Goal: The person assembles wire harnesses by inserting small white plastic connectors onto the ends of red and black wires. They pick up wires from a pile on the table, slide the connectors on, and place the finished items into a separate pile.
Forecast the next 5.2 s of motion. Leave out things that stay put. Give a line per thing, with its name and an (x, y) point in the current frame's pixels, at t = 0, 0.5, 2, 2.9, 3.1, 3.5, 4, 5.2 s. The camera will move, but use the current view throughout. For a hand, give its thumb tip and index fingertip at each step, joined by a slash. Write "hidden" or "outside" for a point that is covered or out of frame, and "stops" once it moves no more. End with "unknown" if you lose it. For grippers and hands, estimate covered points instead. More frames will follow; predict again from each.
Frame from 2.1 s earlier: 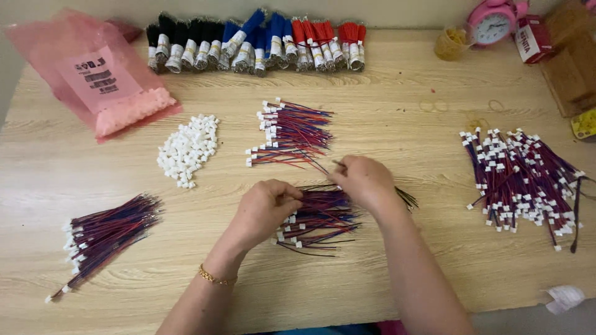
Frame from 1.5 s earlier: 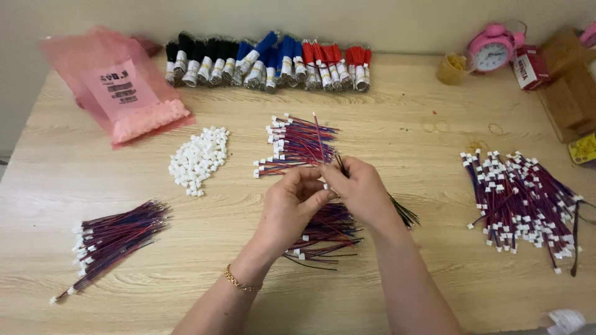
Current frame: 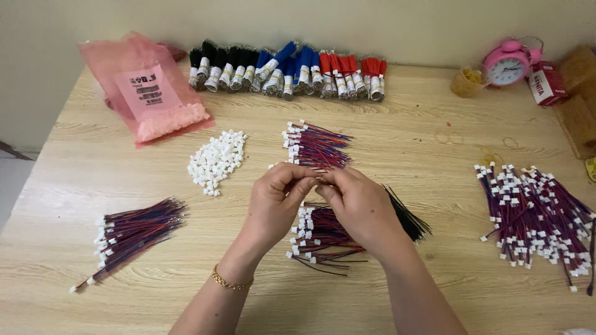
red and blue wires with white connector: hidden hidden hidden (298, 173) (301, 168) (315, 166) (317, 173) (337, 197)
left hand: (313, 179)/(315, 174) (305, 179)/(309, 169) (307, 180)/(310, 175) (286, 166)/(284, 161) (284, 163)/(284, 160) (292, 156)/(297, 150) (303, 168)/(311, 164) (320, 190)/(323, 188)
right hand: (322, 187)/(320, 182) (325, 174)/(324, 178) (320, 175)/(323, 182) (337, 177)/(340, 179) (331, 173)/(331, 175) (331, 164)/(330, 167) (324, 174)/(327, 178) (343, 183)/(343, 181)

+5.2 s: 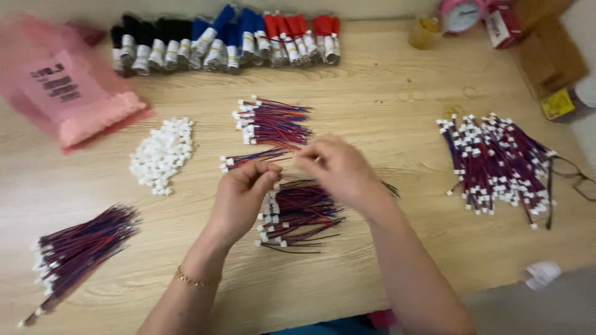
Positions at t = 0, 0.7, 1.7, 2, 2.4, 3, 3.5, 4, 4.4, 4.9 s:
bunch of black wires: hidden (374, 174) (396, 130) (323, 146) (281, 148) (275, 162) (276, 158) (275, 161) (296, 150) (308, 137)
red and blue wires with white connector: hidden hidden hidden (252, 159) (250, 155) (257, 161) (265, 162) (266, 165) (287, 184) hidden
left hand: (277, 173)/(281, 170) (339, 216)/(341, 201) (296, 168)/(301, 151) (234, 169)/(232, 155) (225, 162)/(228, 154) (256, 164)/(258, 159) (252, 162)/(260, 152) (257, 164)/(263, 158) (270, 186)/(276, 180) (226, 159)/(223, 157)
right hand: (299, 162)/(299, 160) (370, 168)/(376, 167) (392, 136)/(389, 136) (320, 149)/(313, 151) (282, 153)/(277, 152) (268, 168)/(270, 165) (270, 162)/(273, 158) (267, 164)/(269, 163) (294, 157)/(293, 166) (306, 140)/(305, 147)

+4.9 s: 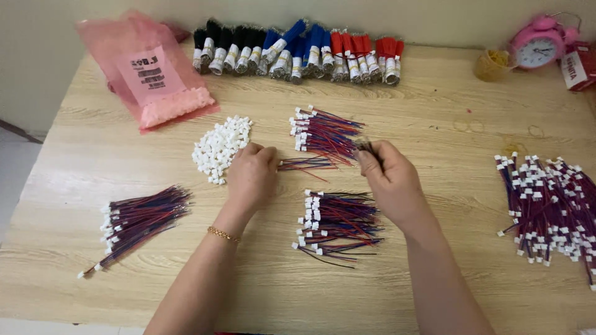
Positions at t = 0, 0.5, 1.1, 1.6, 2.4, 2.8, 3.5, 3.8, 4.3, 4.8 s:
bunch of black wires: (368, 151) (354, 162) (339, 169) (346, 166) (344, 168) (343, 172) (360, 157) (355, 158) (348, 164) (354, 162)
red and blue wires with white connector: (302, 162) (306, 162) (322, 167) (326, 167) (324, 169) (326, 176) hidden hidden hidden hidden
red and blue wires with white connector: hidden hidden hidden hidden hidden (302, 157) (303, 158) (305, 150) (330, 160) (329, 162)
left hand: (278, 159)/(275, 157) (279, 162)/(277, 160) (315, 169)/(317, 158) (313, 167)/(320, 160) (311, 168)/(319, 158) (318, 173)/(324, 165) (279, 161)/(277, 152) (272, 146)/(273, 138) (323, 158)/(325, 153) (314, 157)/(322, 155)
right hand: (363, 153)/(361, 160) (341, 160)/(337, 163) (330, 167)/(325, 169) (330, 167)/(327, 166) (333, 169)/(332, 174) (332, 172)/(333, 175) (356, 161)/(353, 168) (350, 160)/(345, 158) (343, 161)/(336, 164) (341, 165)/(334, 162)

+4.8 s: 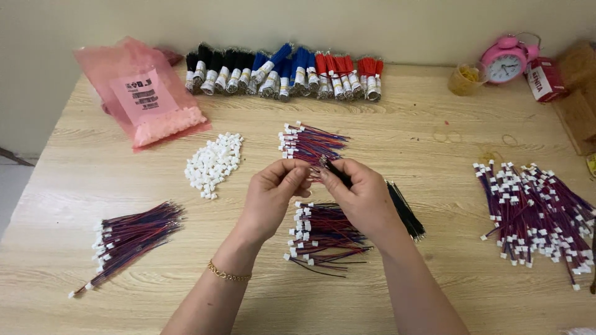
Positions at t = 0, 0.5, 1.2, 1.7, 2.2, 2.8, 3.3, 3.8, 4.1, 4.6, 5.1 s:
bunch of black wires: (337, 172) (333, 176) (329, 182) (370, 155) (347, 169) (337, 175) (336, 176) (334, 177) (334, 176) (341, 175) (334, 176)
red and blue wires with white connector: (298, 177) (298, 177) (298, 177) (298, 177) (302, 171) (317, 182) stops
left hand: (300, 169)/(308, 167) (302, 178)/(303, 164) (308, 185)/(310, 173) (273, 184)/(276, 175) (271, 169)/(270, 163) (309, 174)/(310, 169) (304, 175)/(311, 167) stops
right hand: (325, 175)/(319, 173) (318, 179)/(319, 179) (317, 184)/(318, 182) (366, 156)/(357, 165) (335, 170)/(334, 170) (330, 174)/(320, 174) (322, 178)/(323, 180) (320, 174)/(324, 183) stops

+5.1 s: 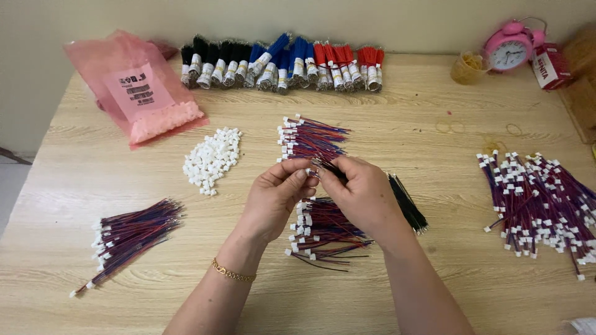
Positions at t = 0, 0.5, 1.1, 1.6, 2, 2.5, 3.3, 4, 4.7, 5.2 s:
bunch of black wires: (333, 170) (328, 175) (353, 155) (335, 164) (336, 171) (335, 171) (332, 175) (327, 174) (367, 148) (355, 157)
red and blue wires with white connector: hidden hidden (287, 178) (299, 158) (314, 170) (314, 171) (313, 175) (314, 174) hidden hidden
left hand: (304, 172)/(309, 163) (307, 178)/(310, 171) (265, 187)/(262, 179) (273, 153)/(272, 145) (308, 171)/(310, 168) (299, 165)/(311, 164) (301, 168)/(314, 168) (306, 171)/(314, 175) (293, 169)/(292, 159) (292, 153)/(288, 142)
right hand: (323, 172)/(327, 177) (320, 175)/(320, 179) (351, 157)/(348, 166) (329, 169)/(326, 172) (324, 175)/(322, 175) (322, 174)/(320, 175) (318, 176)/(322, 176) (317, 178)/(321, 176) (362, 149)/(357, 163) (352, 156)/(349, 168)

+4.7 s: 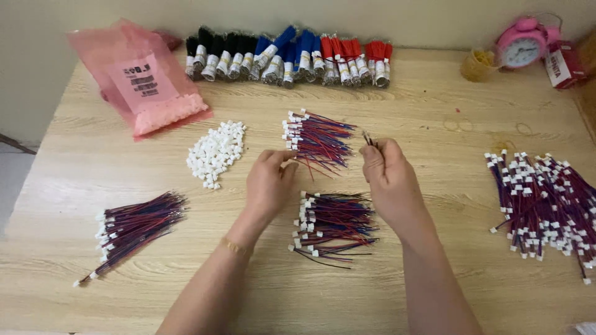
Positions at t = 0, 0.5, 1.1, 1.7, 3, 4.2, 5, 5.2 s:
bunch of black wires: (372, 146) (359, 154) (357, 158) (340, 167) (347, 165) (354, 150) (344, 163) (343, 167)
red and blue wires with white connector: hidden (314, 148) (313, 134) (325, 166) (325, 167) hidden hidden hidden
red and blue wires with white connector: hidden hidden hidden (295, 140) (295, 140) (298, 139) (327, 159) (326, 165)
left hand: (295, 165)/(295, 155) (295, 150)/(291, 138) (287, 122)/(287, 114) (320, 167)/(321, 161) (314, 167)/(319, 155) (279, 146)/(272, 127) (320, 162)/(321, 154) (320, 162)/(320, 159)
right hand: (367, 147)/(361, 161) (356, 154)/(353, 166) (350, 157)/(348, 162) (333, 167)/(332, 170) (331, 171)/(334, 170) (353, 151)/(351, 166) (335, 164)/(332, 163) (332, 166)/(330, 165)

